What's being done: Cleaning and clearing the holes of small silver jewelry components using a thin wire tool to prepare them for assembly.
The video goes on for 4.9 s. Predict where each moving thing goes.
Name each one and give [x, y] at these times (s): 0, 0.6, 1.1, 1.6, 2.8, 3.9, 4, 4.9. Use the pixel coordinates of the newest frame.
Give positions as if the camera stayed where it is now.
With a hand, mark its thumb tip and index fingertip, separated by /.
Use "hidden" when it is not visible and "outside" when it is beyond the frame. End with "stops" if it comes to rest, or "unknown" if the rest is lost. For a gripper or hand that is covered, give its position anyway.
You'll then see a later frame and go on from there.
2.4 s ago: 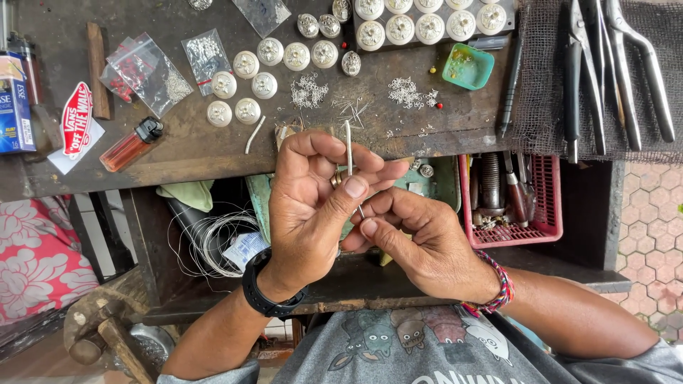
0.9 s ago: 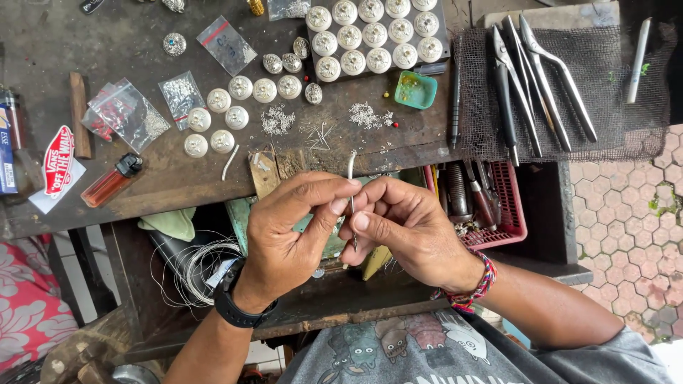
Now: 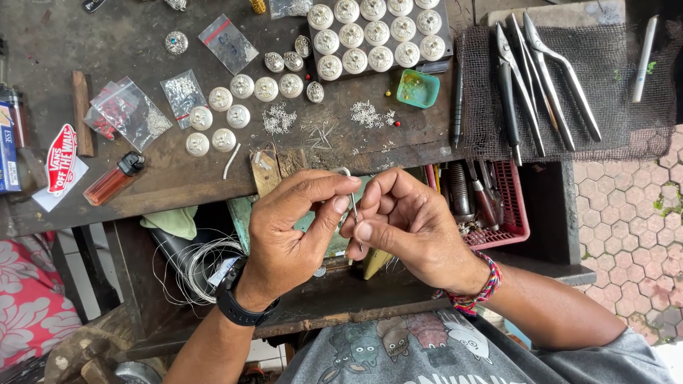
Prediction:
thin twisted silver wire tool: [353, 205] [354, 203] [347, 203] [333, 186] [359, 215] [342, 197] stops
left hand: [344, 197]/[355, 185] [344, 196]/[355, 183] [324, 189]/[321, 175] [329, 192]/[314, 178] [353, 205]/[360, 196] [346, 203]/[349, 197] [346, 203]/[349, 197] [350, 207]/[352, 202]
right hand: [359, 229]/[367, 211] [356, 227]/[372, 204] [348, 237]/[359, 219] [347, 237]/[355, 222] [367, 230]/[377, 211] [365, 211]/[361, 209] [362, 212]/[361, 210] [357, 211]/[352, 214]

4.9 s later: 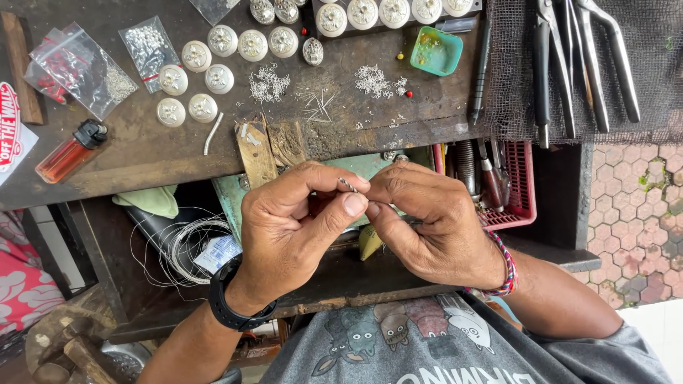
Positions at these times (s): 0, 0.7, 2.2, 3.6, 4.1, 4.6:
left hand: [358, 199]/[361, 192] [354, 200]/[354, 194] [347, 201]/[347, 197] [354, 199]/[354, 186] [354, 200]/[357, 189] [357, 203]/[357, 190]
right hand: [368, 204]/[359, 205] [360, 208]/[366, 204] [356, 210]/[363, 202] [369, 204]/[364, 205] [359, 205]/[371, 200] [361, 206]/[376, 204]

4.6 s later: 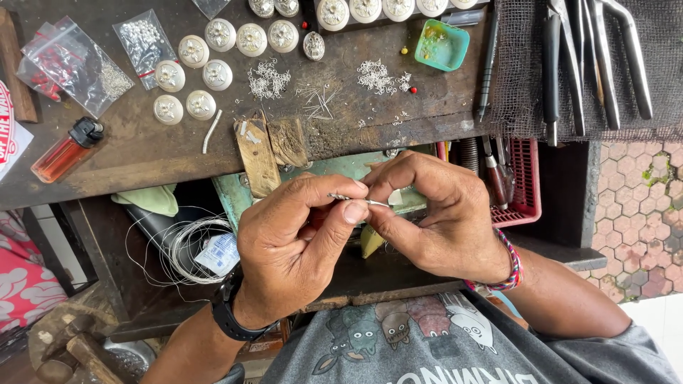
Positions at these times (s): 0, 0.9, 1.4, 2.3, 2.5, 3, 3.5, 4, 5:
right hand: [362, 207]/[377, 205] [364, 205]/[373, 203] [367, 216]/[369, 197] [365, 203]/[383, 211] [365, 205]/[387, 211] [371, 207]/[356, 207] [365, 205]/[377, 209] [363, 220]/[367, 199] [367, 206]/[392, 215]

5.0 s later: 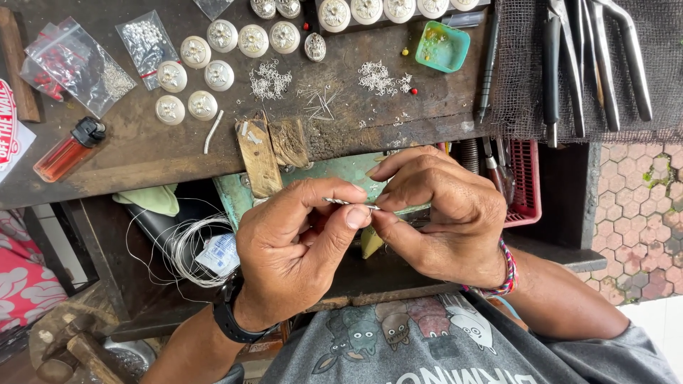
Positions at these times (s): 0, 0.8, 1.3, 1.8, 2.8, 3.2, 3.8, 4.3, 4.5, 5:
thin twisted silver wire tool: [352, 204] [347, 203] [354, 206] [348, 205] [342, 204] [336, 199] [333, 200] stops
left hand: [358, 208]/[358, 200] [352, 207]/[352, 196] [360, 209]/[360, 201] [353, 208]/[350, 200] [348, 208]/[346, 197] [336, 204]/[333, 192] [347, 205]/[348, 190] [362, 211]/[362, 201] [361, 209]/[364, 201] [363, 210]/[366, 206]
right hand: [369, 206]/[394, 214] [369, 215]/[362, 205] [369, 211]/[390, 219] [375, 211]/[363, 217] [371, 210]/[379, 208] [368, 216]/[378, 202] [379, 207]/[384, 204] [382, 211]/[388, 206] stops

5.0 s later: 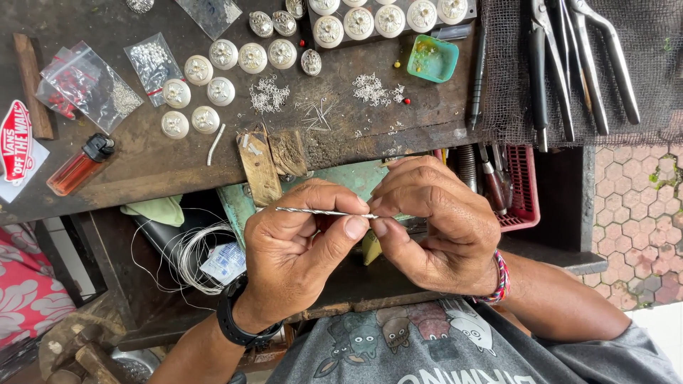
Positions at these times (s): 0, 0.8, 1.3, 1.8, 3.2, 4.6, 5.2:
thin twisted silver wire tool: [327, 212] [333, 215] [339, 211] [343, 211] [337, 208] [347, 209] [345, 211]
left hand: [357, 217]/[360, 213] [365, 223]/[365, 217] [347, 216]/[369, 200] [355, 217]/[374, 192] [353, 210]/[345, 203] [354, 212]/[354, 203] [353, 213]/[354, 205]
right hand: [377, 219]/[382, 217] [381, 225]/[385, 222] [383, 211]/[388, 206] [381, 214]/[385, 208] [374, 213]/[360, 205] [371, 224]/[362, 199] [365, 211]/[365, 210]

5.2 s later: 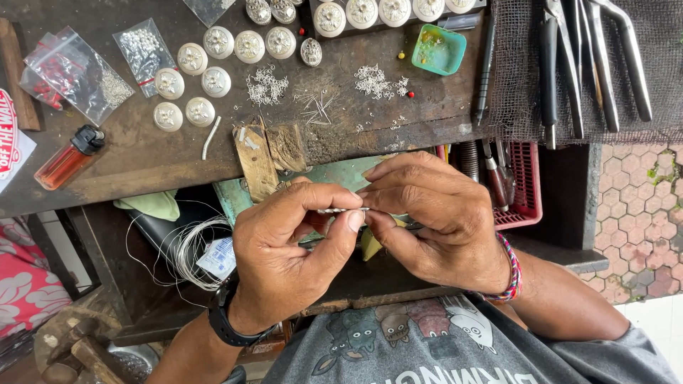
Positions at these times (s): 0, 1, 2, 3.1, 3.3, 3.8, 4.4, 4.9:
right hand: [366, 210]/[366, 209] [372, 215]/[366, 219] [376, 226]/[362, 204] [377, 228]/[369, 201] [375, 213]/[364, 218] [369, 213]/[374, 216] [378, 211]/[361, 211] [373, 215]/[367, 216]

